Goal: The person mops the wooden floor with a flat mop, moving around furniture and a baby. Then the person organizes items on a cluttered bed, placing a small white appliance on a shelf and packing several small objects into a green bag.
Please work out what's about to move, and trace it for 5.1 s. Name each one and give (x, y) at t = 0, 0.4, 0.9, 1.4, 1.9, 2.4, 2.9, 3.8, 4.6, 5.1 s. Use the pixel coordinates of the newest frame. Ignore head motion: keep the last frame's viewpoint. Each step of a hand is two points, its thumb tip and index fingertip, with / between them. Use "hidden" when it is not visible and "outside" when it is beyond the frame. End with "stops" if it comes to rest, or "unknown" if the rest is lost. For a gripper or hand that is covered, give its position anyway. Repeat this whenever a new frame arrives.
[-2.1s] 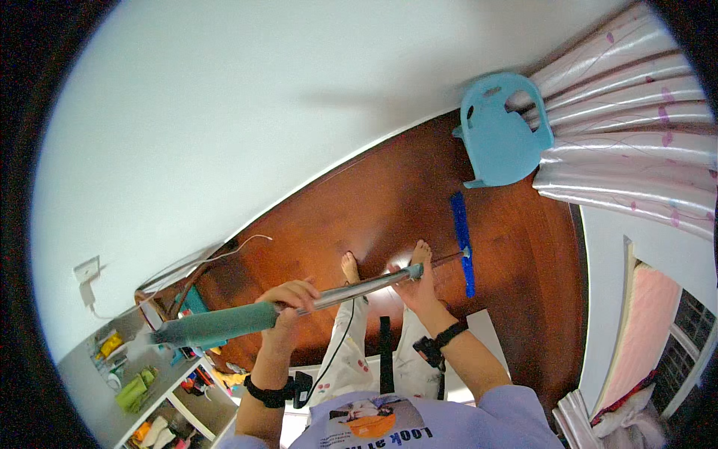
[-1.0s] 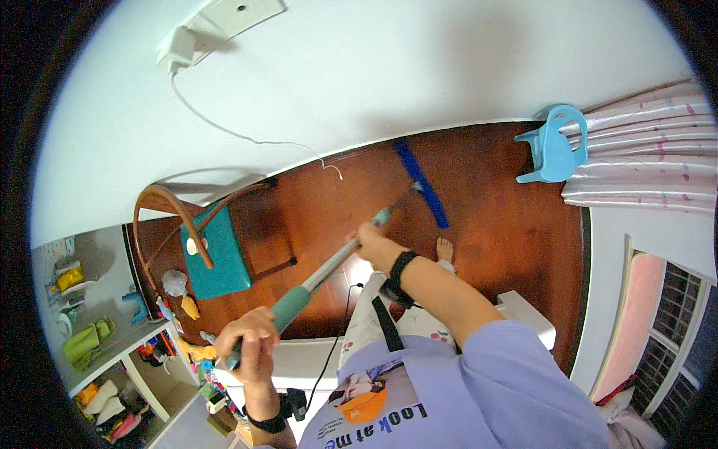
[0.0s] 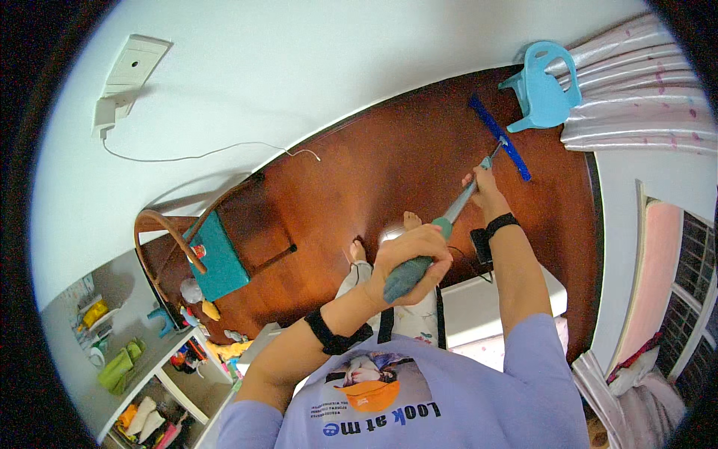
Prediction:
flat mop with blue head and green grip: (462, 199) (342, 247) (238, 299) (373, 263) (399, 289) (253, 320) (302, 331) (270, 345) (241, 317) (273, 260)
left hand: (444, 266)/(448, 261) (274, 324)/(274, 324) (197, 371)/(190, 367) (305, 343)/(305, 341) (339, 358)/(341, 360) (199, 383)/(197, 383) (239, 397)/(237, 400) (218, 393)/(218, 396) (194, 376)/(192, 380) (217, 327)/(213, 325)
right hand: (476, 168)/(477, 168) (375, 209)/(390, 205) (259, 264)/(269, 258) (395, 219)/(414, 212) (424, 248)/(426, 249) (279, 279)/(286, 278) (332, 285)/(349, 279) (307, 305)/(307, 304) (284, 272)/(284, 275) (322, 214)/(320, 220)

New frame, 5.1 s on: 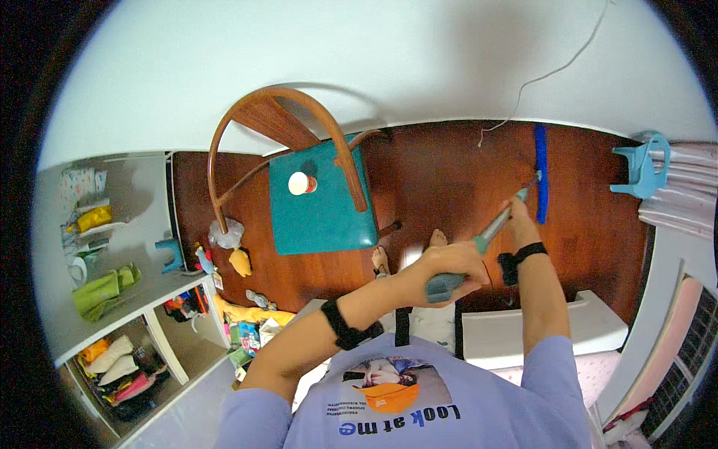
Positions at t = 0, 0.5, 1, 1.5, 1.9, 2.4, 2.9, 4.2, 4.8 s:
flat mop with blue head and green grip: (499, 221) (373, 250) (327, 278) (454, 229) (393, 252) (293, 290) (361, 264) (349, 311) (373, 268)
left hand: (474, 286)/(479, 280) (311, 323)/(309, 319) (268, 359)/(265, 352) (418, 306)/(419, 296) (329, 320)/(327, 317) (225, 345)/(223, 339) (276, 335)/(273, 327) (279, 346)/(275, 342) (231, 281)/(232, 247)
right hand: (508, 195)/(506, 200) (400, 216)/(406, 215) (356, 235)/(358, 235) (465, 196)/(470, 195) (420, 222)/(426, 219) (333, 255)/(333, 257) (396, 224)/(420, 226) (381, 281)/(375, 284) (379, 277)/(375, 277)

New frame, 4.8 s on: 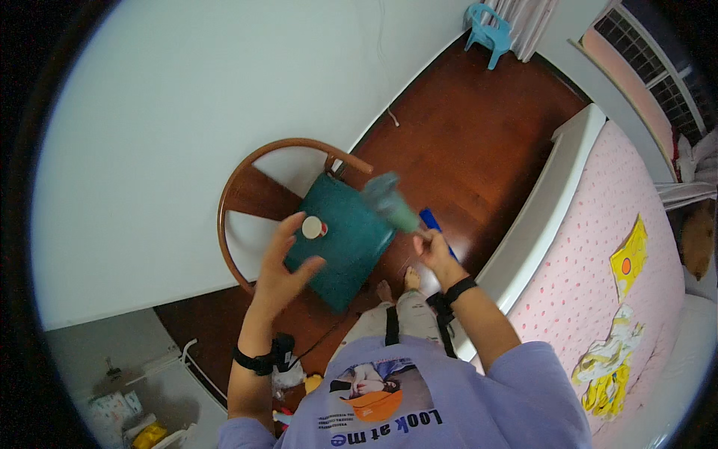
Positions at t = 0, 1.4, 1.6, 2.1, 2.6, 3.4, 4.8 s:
flat mop with blue head and green grip: (417, 230) (435, 314) (447, 305) (466, 295) (458, 285) (405, 262) (290, 338)
wooden chair with teal seat: (325, 233) (329, 224) (347, 198) (396, 140) (425, 102) stops
left hand: (318, 260)/(299, 219) (269, 257)/(275, 254) (281, 223)/(284, 224) (338, 152)/(338, 159) (370, 94)/(372, 103) (356, 272)/(374, 250) (224, 384)/(225, 384)
right hand: (428, 231)/(425, 234) (448, 310)/(444, 316) (459, 306)/(456, 310) (479, 297)/(476, 301) (468, 291)/(465, 291) (419, 253)/(415, 254) (320, 305)/(319, 305)

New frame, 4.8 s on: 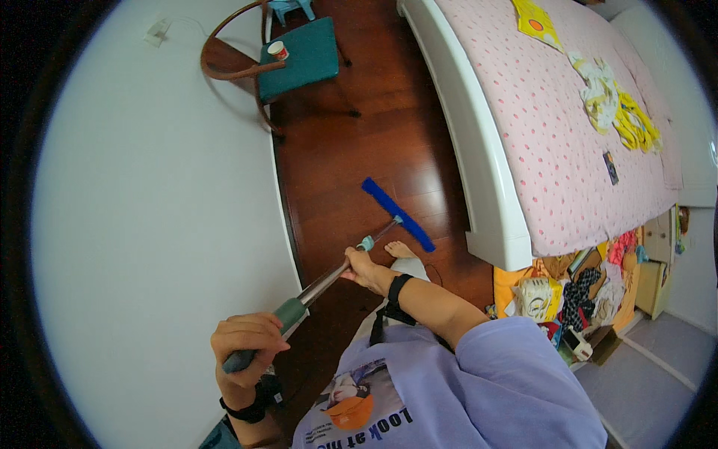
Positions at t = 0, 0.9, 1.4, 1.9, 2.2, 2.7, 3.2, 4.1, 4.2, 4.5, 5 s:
flat mop with blue head and green grip: (333, 276) (366, 211) (302, 285) (304, 203) (303, 222) (326, 363) (335, 410) (284, 255) (285, 260) (298, 315) (309, 421)
left hand: (277, 348)/(278, 347) (321, 255)/(319, 270) (263, 350)/(271, 361) (311, 258)/(296, 248) (294, 273)/(295, 283) (316, 434)/(322, 437) outside (282, 324)/(282, 326) (280, 330)/(281, 332) (286, 392)/(285, 395) outside
right hand: (346, 247)/(347, 252) (381, 191)/(379, 194) (312, 264)/(316, 269) (312, 182)/(314, 182) (311, 198)/(311, 200) (327, 321)/(335, 312) (336, 377)/(342, 354) (290, 236)/(299, 217) (292, 239)/(301, 219) (307, 283)/(323, 265) (315, 387)/(321, 386)

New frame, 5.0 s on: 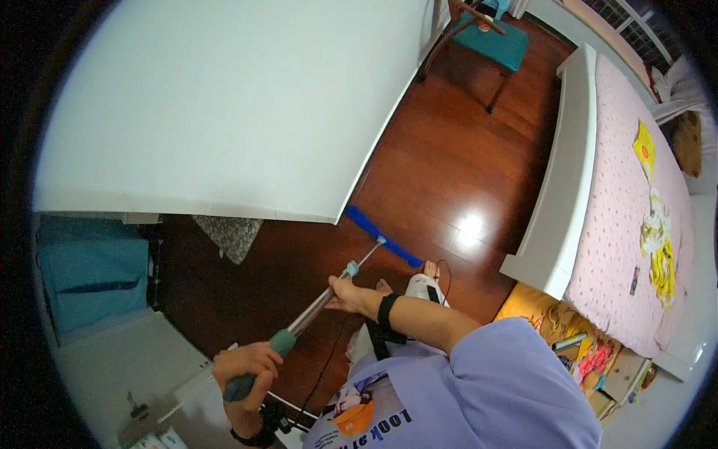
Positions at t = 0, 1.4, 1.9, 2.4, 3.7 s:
flat mop with blue head and green grip: (321, 301) (480, 250) (406, 298) (317, 339) (431, 353)
left hand: (272, 372)/(271, 374) (473, 290)/(470, 293) (372, 365)/(367, 365) (279, 420)/(275, 417) (401, 413)/(396, 414)
right hand: (328, 278)/(331, 284) (471, 233)/(484, 237) (410, 270)/(427, 272) (322, 303)/(334, 300) (432, 321)/(429, 321)

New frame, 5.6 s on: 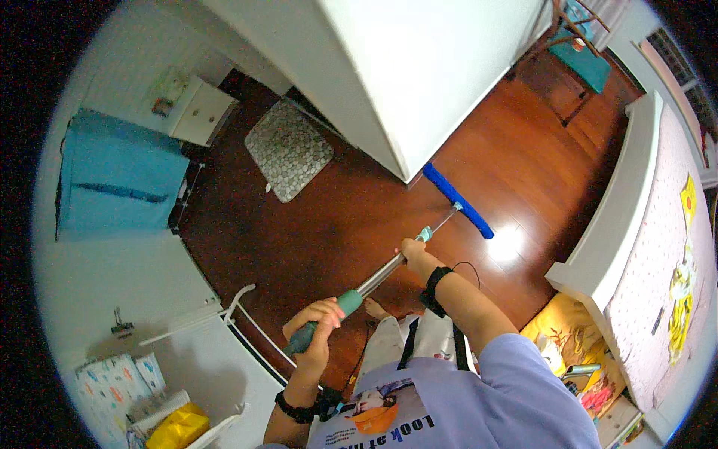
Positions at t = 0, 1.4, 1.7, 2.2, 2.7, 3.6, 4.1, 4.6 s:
flat mop with blue head and green grip: (389, 268) (248, 278) (221, 293) (277, 253) (232, 340) (314, 393) (375, 427) (313, 389)
left hand: (329, 316)/(330, 324) (193, 319)/(193, 322) (186, 329)/(182, 333) (212, 292)/(209, 290) (200, 382)/(199, 384) (261, 448)/outside outside (295, 437)/(297, 441)
right hand: (402, 243)/(402, 246) (276, 270)/(278, 270) (245, 289)/(247, 288) (318, 228)/(319, 229) (259, 316)/(263, 314) (342, 359)/(341, 358) (393, 390)/(391, 389) (324, 357)/(324, 356)

